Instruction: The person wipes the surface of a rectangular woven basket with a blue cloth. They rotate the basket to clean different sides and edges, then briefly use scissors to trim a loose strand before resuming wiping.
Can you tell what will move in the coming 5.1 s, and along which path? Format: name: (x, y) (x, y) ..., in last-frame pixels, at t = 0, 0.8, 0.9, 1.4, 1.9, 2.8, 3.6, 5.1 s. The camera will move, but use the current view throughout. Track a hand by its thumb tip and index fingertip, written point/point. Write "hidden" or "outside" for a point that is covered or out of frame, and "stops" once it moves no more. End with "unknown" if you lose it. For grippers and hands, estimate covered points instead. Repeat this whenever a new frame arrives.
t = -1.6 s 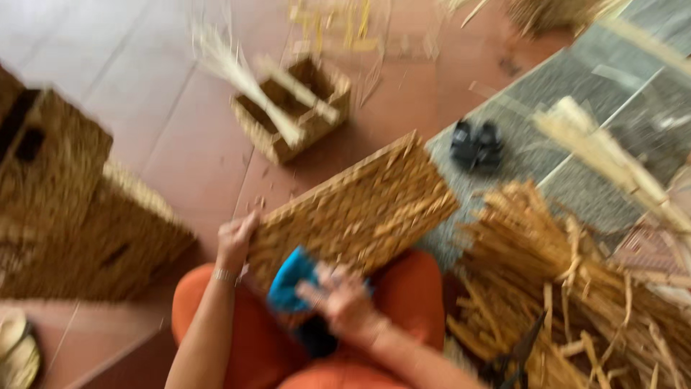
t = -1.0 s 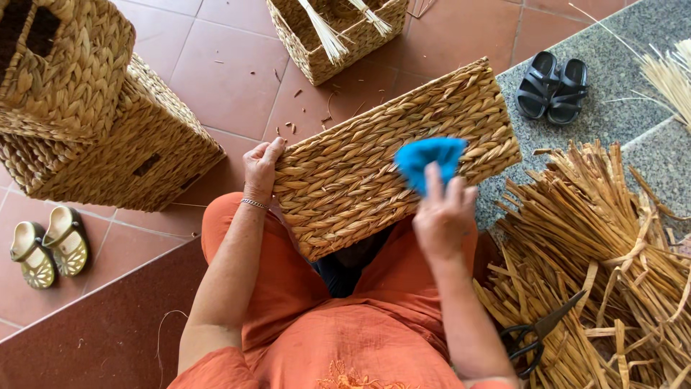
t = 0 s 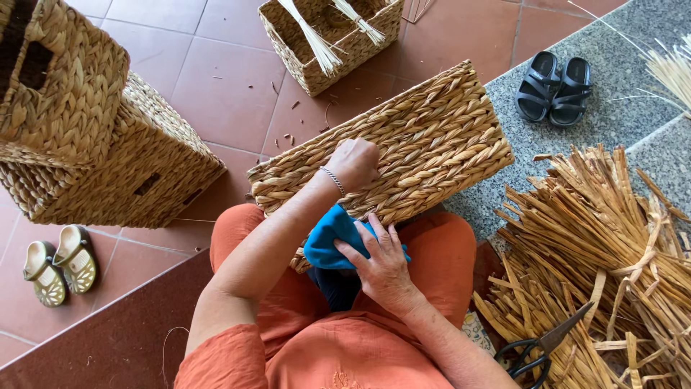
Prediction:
rectangular woven basket: (387, 155) (381, 159) (380, 161) (357, 186) (381, 176) (367, 201) (367, 204) (380, 191)
blue cloth: (338, 239) (337, 239) (334, 239) (475, 155) (309, 236) (454, 155) (501, 163) (412, 215)
left hand: (373, 173)/(368, 170) (322, 158)/(326, 140) (296, 148)/(286, 139) (296, 158)/(284, 173) (301, 161)/(290, 176) (312, 182)/(296, 197) (313, 184)/(296, 199) (308, 175)/(293, 186)
right hand: (357, 258)/(336, 242) (359, 260)/(337, 240) (360, 260)/(337, 240) (477, 183)/(481, 154) (324, 253)/(308, 242) (443, 184)/(461, 161) (481, 185)/(507, 165) (435, 240)/(423, 218)

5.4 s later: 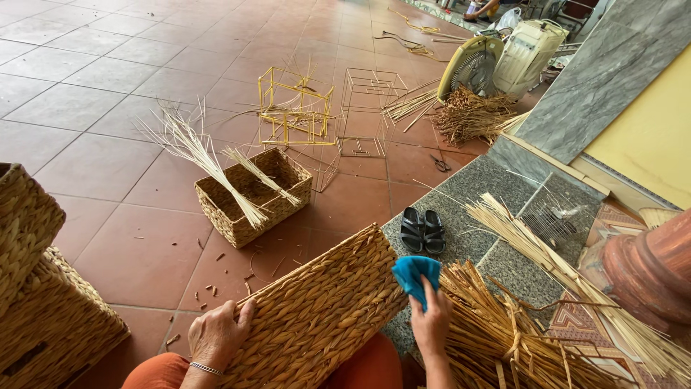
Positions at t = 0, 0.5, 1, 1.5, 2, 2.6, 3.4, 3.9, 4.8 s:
rectangular woven basket: (315, 311) (307, 303) (306, 303) (310, 321) (310, 305) (299, 308) (310, 294) (323, 304) (306, 312)
blue cloth: (416, 277) (326, 313) (259, 376) (407, 265) (272, 317) (390, 273) (346, 299) (267, 332) (328, 278)
left hand: (251, 303)/(234, 317) (244, 292)/(229, 306) (242, 289)/(226, 304) (253, 305)/(235, 322) (229, 288)/(226, 297) (235, 286)/(225, 297) (226, 291)/(220, 304) (234, 297)/(228, 317) (227, 309)/(223, 318)
right hand: (407, 297)/(419, 280) (337, 350)/(335, 320) outside/(269, 374) (398, 288)/(408, 267) (291, 345)/(280, 322) (393, 295)/(394, 271) (362, 316)/(351, 300) (295, 353)/(273, 337) (346, 301)/(337, 287)

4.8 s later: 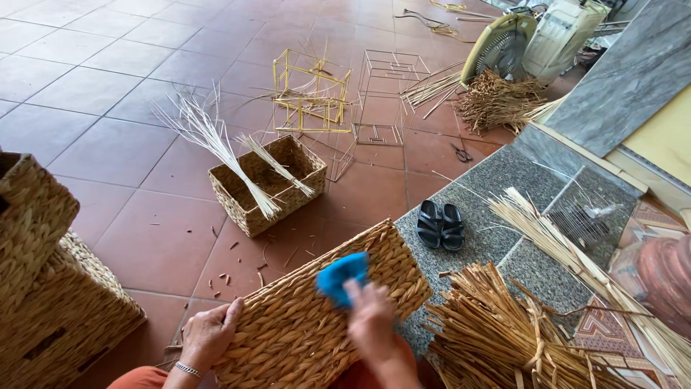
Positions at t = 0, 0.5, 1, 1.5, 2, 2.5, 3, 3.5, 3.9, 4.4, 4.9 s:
rectangular woven basket: (318, 311) (317, 312) (330, 304) (349, 291) (347, 310) (334, 319) (339, 294) (332, 306) (320, 309) (338, 292) (317, 293)
blue cloth: (342, 278) (399, 274) (434, 305) (466, 321) (346, 367) (445, 276) (300, 331) (322, 277) (362, 269) (282, 272) (405, 276)
left hand: (238, 305)/(235, 314) (300, 292)/(292, 275) (358, 239)/(346, 246) (320, 230)/(319, 245) (261, 257)/(282, 269) (284, 271)/(285, 286) (270, 254)/(274, 267) (271, 251)/(277, 265) (265, 249)/(274, 259) (258, 246)/(268, 252) (254, 240)/(261, 250)
right hand: (361, 302)/(352, 288) (410, 300)/(410, 276) (439, 297)/(434, 291) (463, 338)/(488, 315) outside/(355, 369) (437, 296)/(453, 277) (332, 361)/(315, 335) (336, 311)/(334, 280) (383, 292)/(374, 268) (301, 307)/(298, 272) (411, 304)/(414, 274)

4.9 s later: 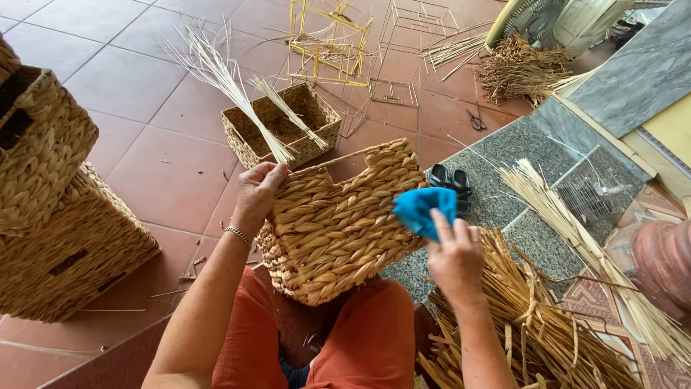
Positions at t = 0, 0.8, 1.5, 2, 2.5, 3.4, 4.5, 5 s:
rectangular woven basket: (340, 221) (345, 225) (360, 222) (365, 213) (341, 200) (343, 186) (340, 188) (334, 189)
blue cloth: (425, 211) (397, 222) (343, 219) (320, 220) (445, 199) (359, 263) (433, 169) (425, 176)
left hand: (284, 166)/(289, 177) (281, 172)/(288, 184) (287, 173)/(296, 185) (284, 167)/(293, 178) (273, 151)/(278, 160) (277, 145)/(277, 142) (353, 194)/(352, 197) (350, 203)/(345, 202)
right hand: (428, 237)/(434, 209) (411, 251)/(410, 224) (375, 234)/(356, 218) (344, 257)/(336, 227) (441, 220)/(453, 201) (373, 288)/(370, 266) (422, 182)/(441, 170) (415, 191)/(433, 177)

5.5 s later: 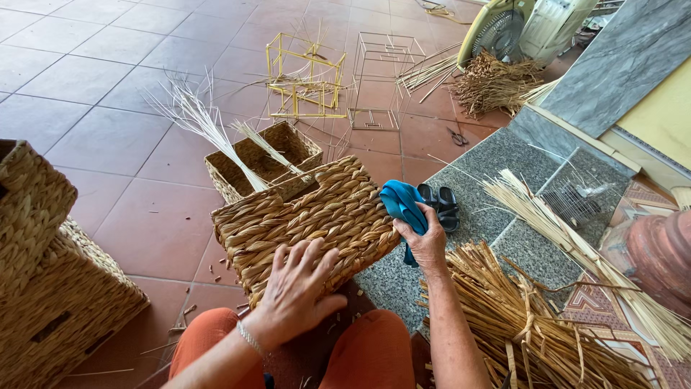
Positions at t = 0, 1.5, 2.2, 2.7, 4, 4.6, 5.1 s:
rectangular woven basket: (308, 227) (224, 254) (243, 241) (322, 241) (319, 251) stops
blue cloth: (403, 207) (328, 268) (376, 244) (424, 225) (245, 298) (380, 240) (270, 285)
left hand: (339, 298)/(333, 248) (159, 287)/(157, 253) (113, 294)/(117, 266) (250, 277)/(235, 261) (229, 279)/(227, 270) (224, 276)/(225, 270) (221, 279)/(225, 272)
right hand: (395, 222)/(412, 205) (335, 290)/(338, 268) (374, 243)/(375, 236) (417, 238)/(428, 227) (263, 319)/(252, 297) (374, 255)/(383, 244) (291, 298)/(281, 281)

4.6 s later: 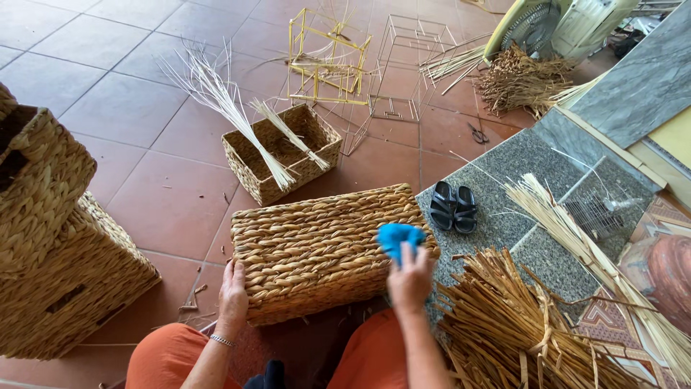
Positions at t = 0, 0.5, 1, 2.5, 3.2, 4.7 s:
rectangular woven basket: (329, 251) (330, 249) (328, 254) (332, 250) (330, 250) (355, 240)
blue cloth: (399, 241) (288, 280) (386, 249) (288, 275) (431, 270) (301, 257)
left hand: (237, 266)/(237, 259) (234, 268)/(237, 261) (233, 266)/(236, 259) (233, 273)/(237, 263) (253, 285)/(247, 273) (281, 255)/(264, 242)
right hand: (392, 256)/(402, 246) (308, 295)/(299, 277) (379, 267)/(390, 253) (313, 290)/(298, 274) (438, 259)/(431, 259) (317, 274)/(308, 256)

